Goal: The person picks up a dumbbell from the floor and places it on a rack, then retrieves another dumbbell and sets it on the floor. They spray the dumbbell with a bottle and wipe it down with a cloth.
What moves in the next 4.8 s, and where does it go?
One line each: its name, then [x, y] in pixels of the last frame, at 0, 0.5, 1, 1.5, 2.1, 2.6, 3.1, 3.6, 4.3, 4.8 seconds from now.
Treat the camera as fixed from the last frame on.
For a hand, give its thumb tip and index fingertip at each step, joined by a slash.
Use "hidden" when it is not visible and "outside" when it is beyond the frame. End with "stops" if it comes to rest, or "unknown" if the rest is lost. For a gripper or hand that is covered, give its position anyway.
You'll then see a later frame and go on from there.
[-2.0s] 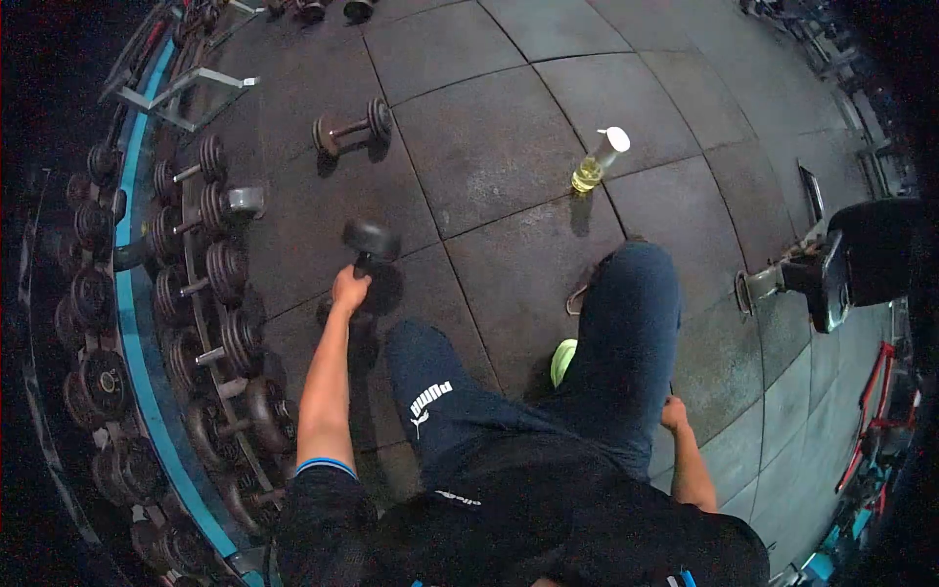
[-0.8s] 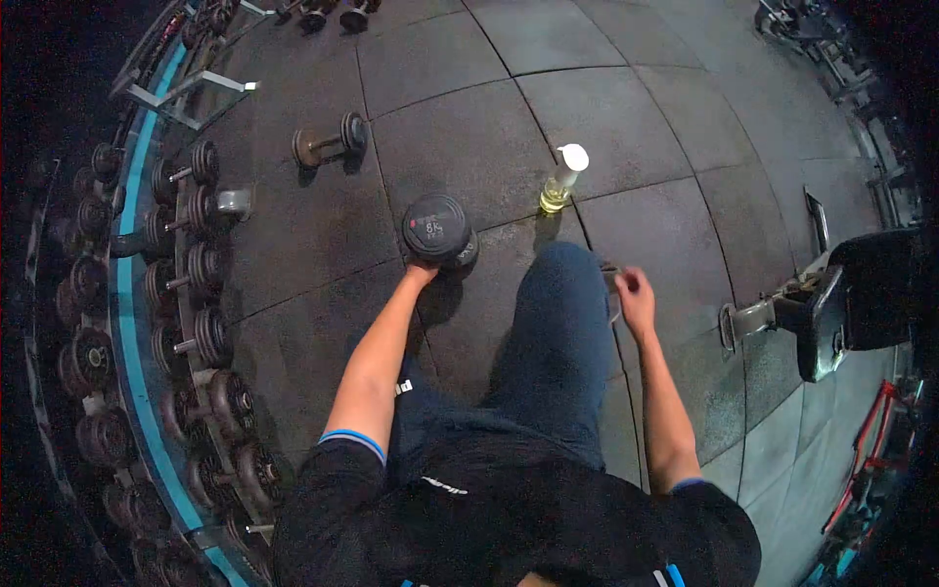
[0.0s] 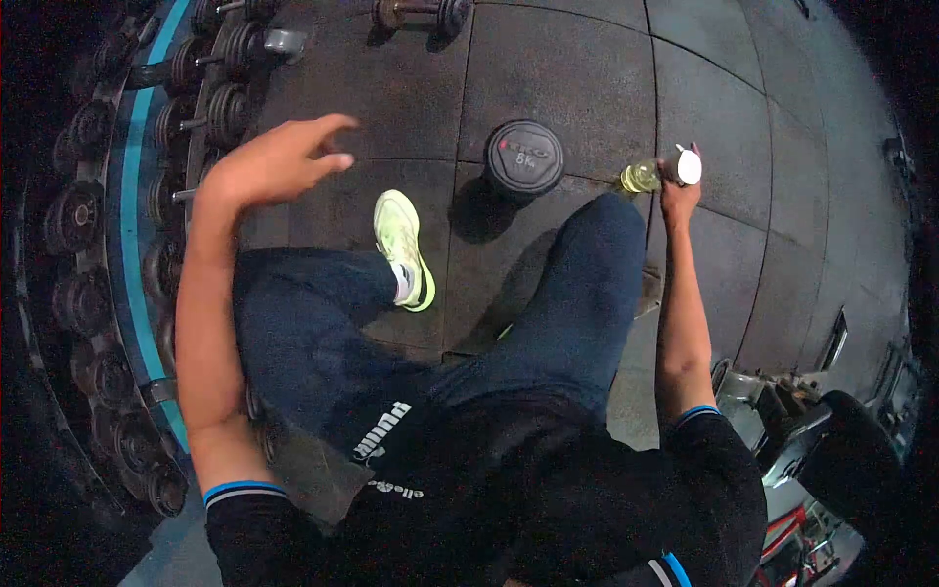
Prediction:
clear spray bottle with white top and yellow liquid: [656, 173] [654, 168] [651, 169] [641, 145] [621, 163] [614, 166] [630, 197] [625, 180] [662, 170] [673, 182]
left hand: [348, 147]/[352, 118] [345, 137]/[360, 91] [346, 155]/[360, 120] [364, 170]/[364, 138] [415, 147]/[419, 115] [416, 165]/[418, 132] [418, 156]/[419, 120] [408, 151]/[408, 117] stops
right hand: [659, 160]/[689, 147] [654, 152]/[682, 148] [654, 152]/[671, 153] [642, 108]/[663, 111] [623, 122]/[632, 112] [625, 135]/[625, 114] [611, 186]/[611, 157] [602, 171]/[603, 153] [654, 143]/[661, 121] [675, 160]/[699, 152]

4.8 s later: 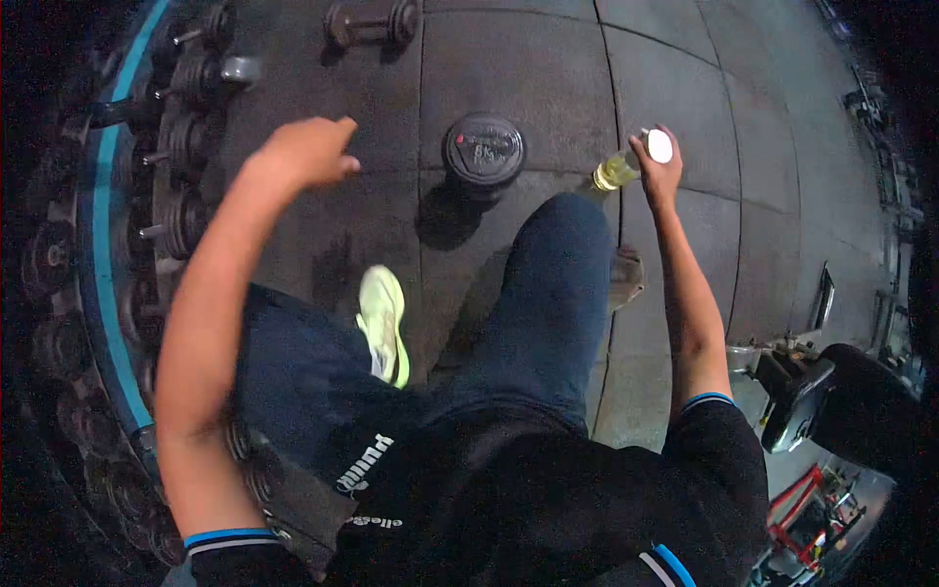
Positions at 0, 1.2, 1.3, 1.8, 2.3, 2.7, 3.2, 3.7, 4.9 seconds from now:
black 8 kg dumbbell: [484, 156] [484, 156] [484, 156] [484, 156] [484, 156] [484, 156] [484, 156] [444, 162] [475, 156]
clear spray bottle with white top and yellow liquid: [632, 161] [613, 167] stops
dark olive cloth: [625, 277] [602, 251] [587, 224] [503, 208] [500, 227] [523, 180] [469, 154] [472, 132] [484, 179]
left hand: [350, 163]/[346, 128] [440, 118]/[455, 94] [475, 134]/[488, 101] [494, 207]/[485, 219] [472, 227]/[487, 218] [474, 221]/[467, 207] [442, 117]/[433, 113] [430, 95]/[473, 111] [470, 96]/[495, 122]
right hand: [631, 139]/[655, 128] [641, 239]/[641, 250] [621, 220]/[623, 236] [543, 177]/[567, 190] [511, 235]/[501, 218] [573, 150]/[585, 155] [456, 169]/[487, 109] [456, 182]/[457, 144] [504, 176]/[519, 179]

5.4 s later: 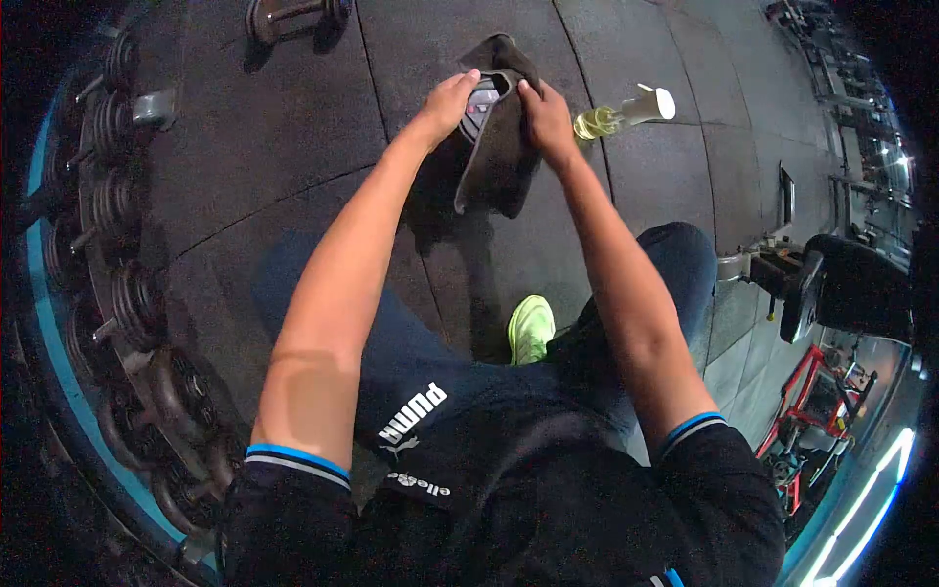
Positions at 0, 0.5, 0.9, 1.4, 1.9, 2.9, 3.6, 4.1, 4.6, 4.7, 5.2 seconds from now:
black 8 kg dumbbell: [483, 112] [485, 112] [479, 122] [467, 122] [471, 119] [507, 122] [508, 115] [510, 118] [513, 118] [512, 122] [522, 134]
dark olive cloth: [503, 129] [510, 130] [503, 115] [476, 97] [500, 120] [596, 150] [524, 90] [514, 169] [496, 210] [505, 204] [570, 171]
left hand: [478, 73]/[486, 91] [475, 72]/[482, 89] [446, 62]/[475, 76] [392, 42]/[458, 63] [503, 82]/[490, 84] [501, 76]/[484, 89] [483, 71]/[475, 89] [483, 75]/[473, 95] [497, 75]/[485, 87] [498, 76]/[486, 90] [497, 84]/[475, 105]
right hand: [522, 83]/[521, 87] [524, 85]/[526, 77] [497, 92]/[510, 71] [466, 155]/[449, 127] [473, 183]/[457, 167] [668, 120]/[639, 115] [532, 104]/[533, 101] [549, 100]/[511, 104] [533, 126]/[507, 140] [532, 127]/[511, 144] [532, 138]/[556, 140]

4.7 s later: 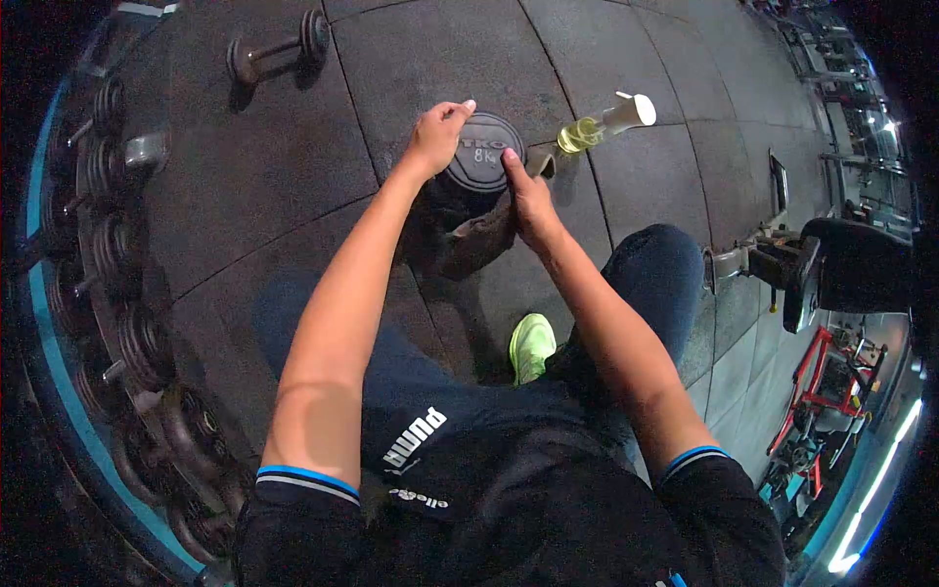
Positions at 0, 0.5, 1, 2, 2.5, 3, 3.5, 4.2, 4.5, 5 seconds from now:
black 8 kg dumbbell: [480, 156] [480, 161] [475, 168] [439, 208] [404, 180] [415, 181] [413, 182] [422, 174] [414, 130] [437, 132]
clear spray bottle with white top and yellow liquid: [606, 123] [606, 123] [606, 123] [606, 123] [606, 123] [606, 123] [591, 106] [665, 143] [629, 143] [553, 176]
dark olive cloth: [491, 229] [552, 190] [525, 183] [474, 257] [567, 226] [567, 193] stops
left hand: [472, 104]/[463, 118] [472, 111]/[455, 133] [458, 119]/[459, 144] [448, 214]/[453, 227] [418, 175]/[404, 178] [426, 181]/[392, 173] [426, 179]/[391, 168] [432, 173]/[427, 174] [428, 129]/[419, 133] [386, 179]/[358, 179]
right hand: [510, 151]/[492, 169] [510, 162]/[536, 161] [486, 154]/[486, 162] [468, 284]/[460, 251] [558, 204]/[569, 187] [571, 149]/[598, 152] [594, 76]/[617, 76] [650, 84]/[668, 76] [628, 74]/[632, 72] [525, 141]/[534, 133]

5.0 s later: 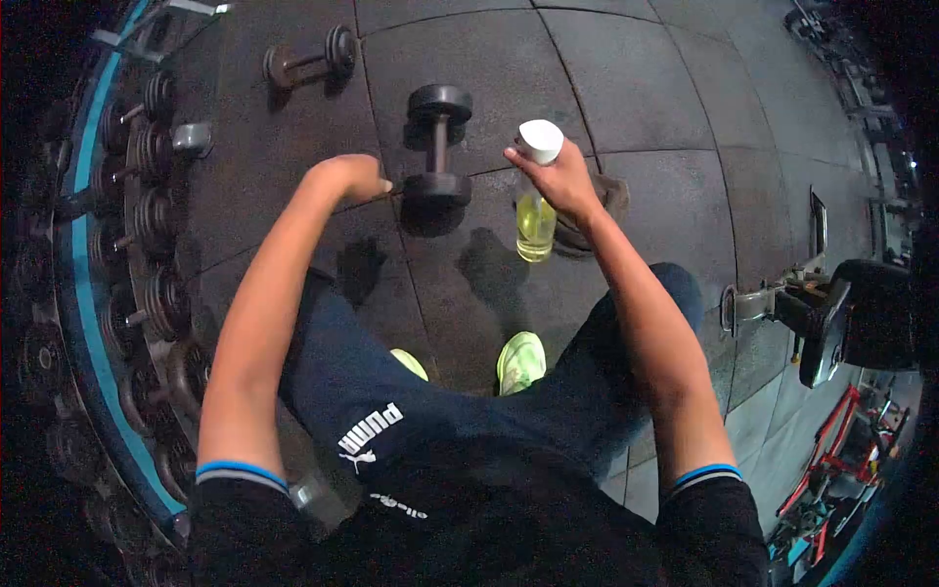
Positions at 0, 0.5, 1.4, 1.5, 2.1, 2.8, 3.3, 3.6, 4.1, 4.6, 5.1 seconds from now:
clear spray bottle with white top and yellow liquid: [537, 194] [513, 234] [507, 256] [507, 255] [530, 177] [525, 166] [520, 161] [528, 158] [532, 162] [575, 122] [585, 110]
left hand: [386, 188]/[363, 187] [381, 209]/[369, 203] [366, 193]/[369, 186] [366, 193]/[370, 186] [370, 193]/[373, 186] [381, 189]/[380, 182] [380, 189]/[383, 182] [393, 186]/[381, 180] [396, 187]/[382, 180] [401, 191]/[389, 181] [399, 192]/[389, 184]
right hand: [507, 157]/[523, 149] [491, 206]/[513, 201] [486, 233]/[502, 225] [485, 233]/[501, 226] [507, 143]/[521, 133] [498, 138]/[507, 131] [492, 131]/[504, 128] [500, 127]/[514, 122] [505, 130]/[517, 120] [553, 98]/[576, 88] [573, 130]/[617, 122]

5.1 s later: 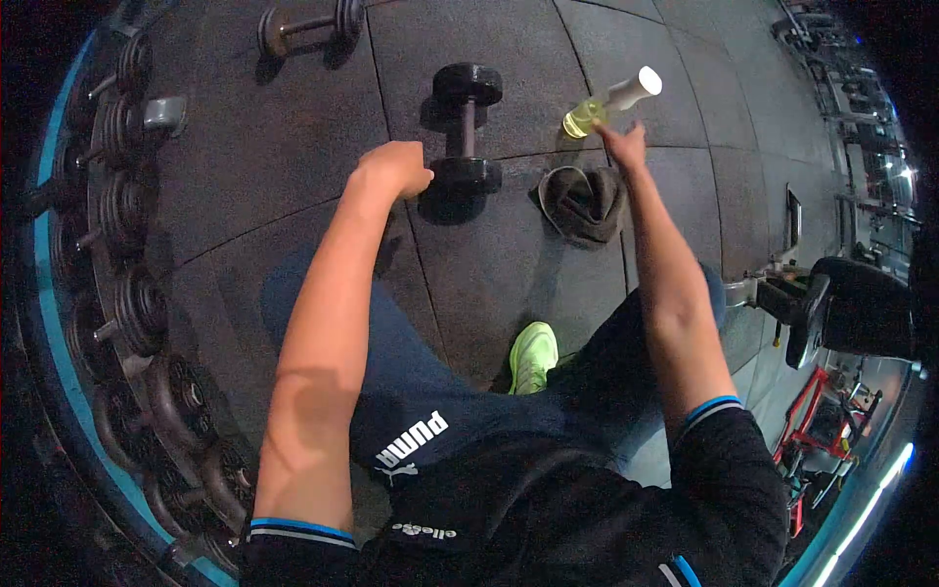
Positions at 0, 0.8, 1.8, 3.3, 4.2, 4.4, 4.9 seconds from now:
dark olive cloth: [581, 204] [544, 190] [524, 183] [485, 175] [488, 161] stops
left hand: [426, 175]/[409, 165] [487, 171]/[481, 141] [516, 150]/[528, 126] [468, 153]/[437, 159] [469, 154]/[442, 144] [479, 156]/[440, 156] [453, 158]/[449, 142]
right hand: [591, 123]/[630, 118] [557, 180]/[562, 167] [566, 203]/[551, 165] [447, 182]/[474, 152] [459, 179]/[493, 145] [481, 165]/[477, 163] [467, 168]/[476, 163]

